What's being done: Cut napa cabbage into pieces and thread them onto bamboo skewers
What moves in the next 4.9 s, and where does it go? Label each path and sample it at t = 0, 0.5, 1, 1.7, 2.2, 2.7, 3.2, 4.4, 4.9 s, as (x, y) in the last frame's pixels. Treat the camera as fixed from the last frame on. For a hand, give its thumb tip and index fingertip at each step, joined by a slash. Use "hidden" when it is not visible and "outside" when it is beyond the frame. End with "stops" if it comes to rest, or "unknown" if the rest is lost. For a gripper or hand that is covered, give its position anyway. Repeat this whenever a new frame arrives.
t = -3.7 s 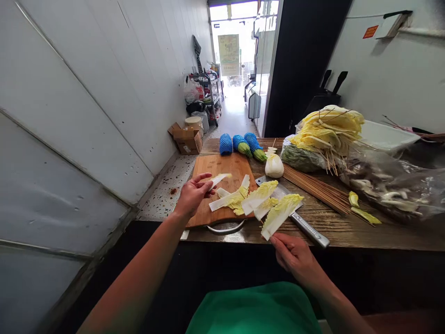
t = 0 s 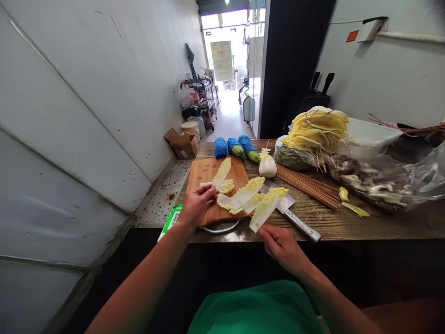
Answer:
bamboo skewer with cabbage pieces: (257, 202) (234, 207) (235, 208) (236, 208) (238, 208) (238, 208) (238, 207) (235, 206) (236, 203)
small cabbage strip: (221, 174) (215, 195) (210, 194) (207, 192) (211, 192) (213, 193) (213, 193) (220, 196) (221, 196)
left hand: (218, 189)/(216, 188) (210, 211)/(208, 208) (204, 211)/(204, 209) (205, 210)/(204, 207) (207, 210)/(204, 205) (210, 211)/(206, 205) (213, 212)/(209, 206) (217, 209)/(216, 217) (224, 207)/(226, 208)
right hand: (260, 231)/(269, 247) (241, 233)/(251, 245) (244, 235)/(252, 247) (247, 236)/(256, 246) (248, 234)/(256, 247) (249, 234)/(259, 246) (249, 234)/(257, 246) (247, 233)/(252, 245) (240, 231)/(248, 245)

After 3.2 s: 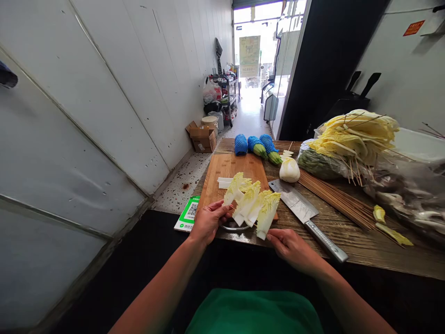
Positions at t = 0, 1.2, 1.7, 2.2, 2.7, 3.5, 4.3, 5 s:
bamboo skewer with cabbage pieces: (257, 207) (255, 205) (257, 202) (280, 166) (255, 228) (253, 247) (255, 223) (253, 216)
small cabbage strip: (234, 188) (241, 193) (243, 192) (265, 149) (233, 219) hidden (242, 209) (236, 202)
left hand: (231, 207)/(227, 201) (236, 204)/(234, 213) (244, 204)/(245, 206) (239, 193)/(223, 166) (247, 234)/(250, 228) (284, 239)/(282, 236) (253, 229)/(256, 213) (246, 235)/(244, 206)
right hand: (267, 236)/(274, 251) (265, 235)/(270, 248) (258, 231)/(265, 248) (307, 202)/(300, 214) (298, 234)/(296, 245) (281, 235)/(281, 247) (297, 232)/(282, 227) (287, 232)/(276, 232)

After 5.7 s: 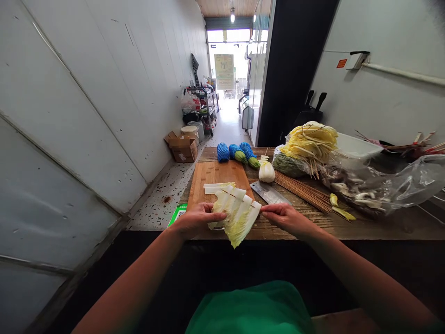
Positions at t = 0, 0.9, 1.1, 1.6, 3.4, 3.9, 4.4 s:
bamboo skewer with cabbage pieces: (236, 213) (246, 199) (248, 206) (249, 211) (321, 125) (313, 126) (313, 126)
small cabbage strip: (222, 202) (232, 190) (232, 193) (237, 200) hidden hidden hidden
left hand: (227, 218)/(230, 216) (220, 198)/(223, 187) (233, 191)/(235, 179) (242, 195)/(245, 193) unknown
right hand: (261, 215)/(254, 218) (276, 207)/(268, 208) (277, 210)/(268, 211) (279, 213)/(268, 213) (346, 125)/(344, 128) unknown

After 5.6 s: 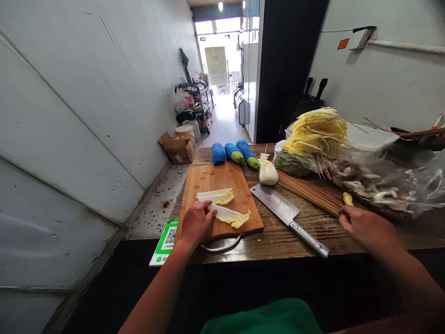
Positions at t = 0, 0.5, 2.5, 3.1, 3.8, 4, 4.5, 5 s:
frilly cabbage strip: (229, 216) (219, 209) (214, 199) stops
cabbage leaf piece with white rib: hidden hidden hidden hidden (242, 184) (240, 183) (235, 189) (225, 220)
left hand: (215, 210)/(212, 203) (201, 208)/(199, 211) (245, 218)/(243, 197) (267, 185)/(253, 175) (235, 191)/(230, 196) (231, 190)/(225, 196) (235, 207)/(233, 191) (209, 234)/(217, 229)
right hand: (341, 214)/(340, 219) (323, 253)/(314, 239) (265, 167)/(268, 170) (273, 181)/(267, 171) unknown

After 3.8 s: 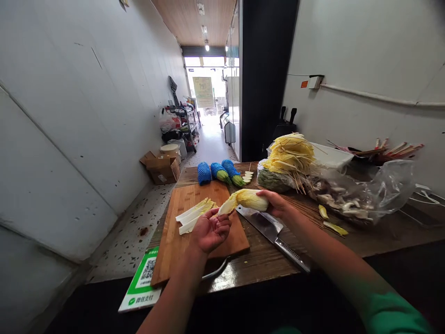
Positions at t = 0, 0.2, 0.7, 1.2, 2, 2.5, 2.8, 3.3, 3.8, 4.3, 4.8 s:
steel cleaver: (270, 233) (270, 233) (270, 233) (272, 229) (216, 240) (216, 243) (215, 245) (215, 243) (224, 224) (283, 231) (273, 222)
cabbage leaf piece with white rib: (227, 205) (225, 204) (221, 210) (212, 244) (211, 255) stops
left hand: (221, 212)/(217, 217) (218, 212)/(211, 218) (222, 229)/(219, 212) (194, 261)/(203, 255) (196, 265)/(203, 255) (194, 266)/(201, 256) (193, 265)/(201, 255) (193, 264)/(201, 255) (192, 277)/(199, 265) (198, 270)/(205, 261) (200, 271)/(207, 261)

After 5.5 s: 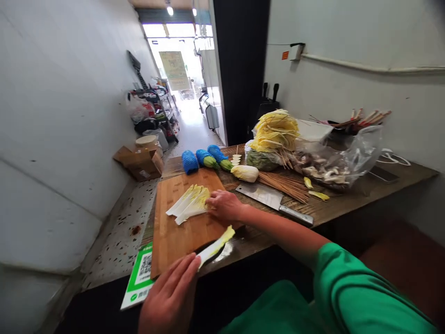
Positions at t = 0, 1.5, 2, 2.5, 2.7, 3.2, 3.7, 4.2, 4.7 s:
cabbage leaf piece with white rib: (216, 247) (216, 215) (212, 208) (226, 211) (213, 212) (207, 210) stops
cabbage leaf half: (207, 202) (246, 198) stops
thin bamboo skewer: hidden hidden (223, 216) (205, 226) (219, 222) (220, 236) stops
left hand: (194, 275)/(202, 257) (200, 224)/(201, 218) (207, 226)/(207, 226) (221, 226)/(222, 229) (210, 230)/(211, 230) (201, 229)/(204, 228) stops
right hand: (211, 210)/(214, 206) (307, 192)/(305, 191) (259, 232)/(248, 226) (229, 232)/(223, 233) (238, 237)/(225, 227) (246, 247)/(232, 238) stops

